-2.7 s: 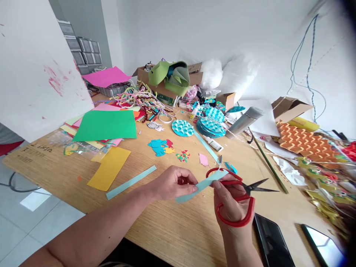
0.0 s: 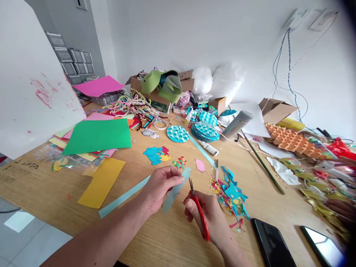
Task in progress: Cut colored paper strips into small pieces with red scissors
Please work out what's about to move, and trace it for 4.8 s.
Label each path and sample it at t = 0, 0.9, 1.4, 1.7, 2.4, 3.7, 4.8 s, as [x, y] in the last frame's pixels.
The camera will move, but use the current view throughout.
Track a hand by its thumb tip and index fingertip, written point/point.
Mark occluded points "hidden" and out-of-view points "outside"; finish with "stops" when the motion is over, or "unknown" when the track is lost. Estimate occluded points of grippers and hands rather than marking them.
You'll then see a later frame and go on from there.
light blue paper strip: [175, 191] [175, 205] [174, 207] [174, 206] [174, 208] [177, 212] [176, 213]
left hand: [187, 178]/[182, 179] [188, 182]/[184, 186] [187, 184]/[184, 188] stops

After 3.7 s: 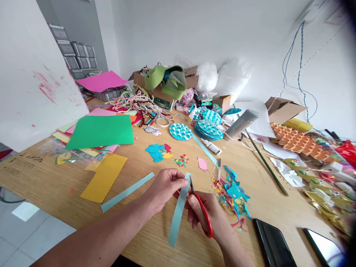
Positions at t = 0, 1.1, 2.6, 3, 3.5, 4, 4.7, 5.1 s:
light blue paper strip: [179, 210] [178, 211] [177, 207] [174, 213] [177, 208] [175, 205] [172, 204] [168, 201]

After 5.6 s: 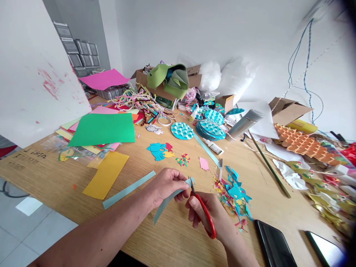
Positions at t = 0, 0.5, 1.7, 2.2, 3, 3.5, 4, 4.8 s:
red-handled scissors: [200, 202] [200, 203] [211, 205] [206, 202] [199, 199] stops
light blue paper strip: [169, 199] [166, 195] [186, 179] [180, 165] [177, 171] [175, 169] [176, 169] [179, 169]
left hand: [191, 186]/[189, 187] [190, 186]/[187, 188] [195, 183]/[179, 222] [198, 179]/[192, 177] [194, 182]/[192, 182] [194, 181]/[192, 181] [192, 185]/[192, 181] [192, 182]/[189, 176]
right hand: [187, 198]/[188, 211] [186, 200]/[190, 215] [208, 193]/[194, 211] [199, 191]/[189, 208] [188, 192]/[184, 205] stops

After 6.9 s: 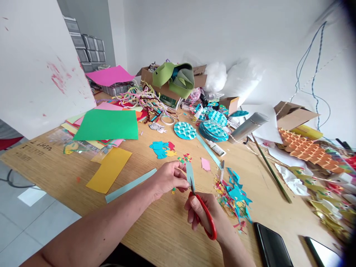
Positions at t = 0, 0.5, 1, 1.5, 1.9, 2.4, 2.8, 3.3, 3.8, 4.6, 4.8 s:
light blue paper strip: [190, 174] [193, 176] [193, 177] [195, 177] [196, 178] [200, 182] [200, 183] [203, 183] [202, 186] [209, 190] [206, 190]

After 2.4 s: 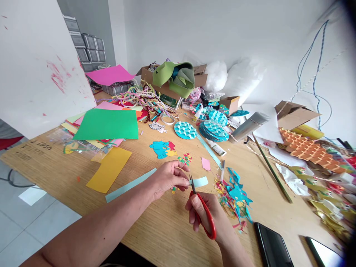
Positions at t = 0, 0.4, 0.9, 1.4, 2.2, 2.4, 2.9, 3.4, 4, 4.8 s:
red-handled scissors: [200, 201] [200, 200] [200, 200] [200, 200] [200, 201] [200, 201] [200, 201] [199, 201] [205, 200] [214, 191]
light blue paper strip: [200, 182] [201, 183] [203, 183] [202, 186] [209, 190] [207, 190] [204, 190] [197, 191] [193, 190] [193, 190]
left hand: [192, 184]/[189, 171] [192, 183]/[189, 170] [193, 182]/[189, 170] [193, 185]/[189, 172] [192, 183]/[189, 171] [192, 184]/[189, 172] [191, 183]/[189, 171] [190, 182]/[188, 170] [191, 180]/[187, 169] [168, 177]/[175, 172]
right hand: [188, 195]/[190, 212] [188, 195]/[191, 212] [188, 196]/[190, 211] [188, 197]/[191, 211] [186, 199]/[189, 212] [187, 199]/[189, 212] [187, 197]/[189, 212] [185, 197]/[189, 212] [187, 192]/[193, 206] [201, 182]/[202, 187]

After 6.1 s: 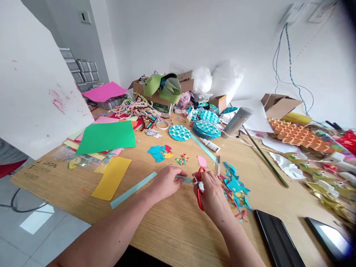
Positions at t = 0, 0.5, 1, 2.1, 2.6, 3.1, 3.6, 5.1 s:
red-handled scissors: [199, 186] [209, 187] [205, 190] [211, 188] [207, 190] [197, 192] [193, 194] [191, 194]
light blue paper strip: [186, 179] [186, 161] [195, 166] [172, 158] [174, 163] [165, 163] [164, 164] [160, 171]
left hand: [185, 179]/[189, 178] [186, 169]/[185, 168] [193, 178]/[194, 178] [185, 165]/[183, 167] [192, 177]/[188, 179] [186, 171]/[180, 171] [186, 171]/[181, 173] [187, 174]/[183, 175]
right hand: [198, 182]/[193, 180] [192, 180]/[195, 177] [193, 183]/[195, 177] [197, 181]/[199, 179] [192, 180]/[194, 180] [186, 183]/[185, 198] [183, 185]/[183, 203] [182, 184]/[179, 201]

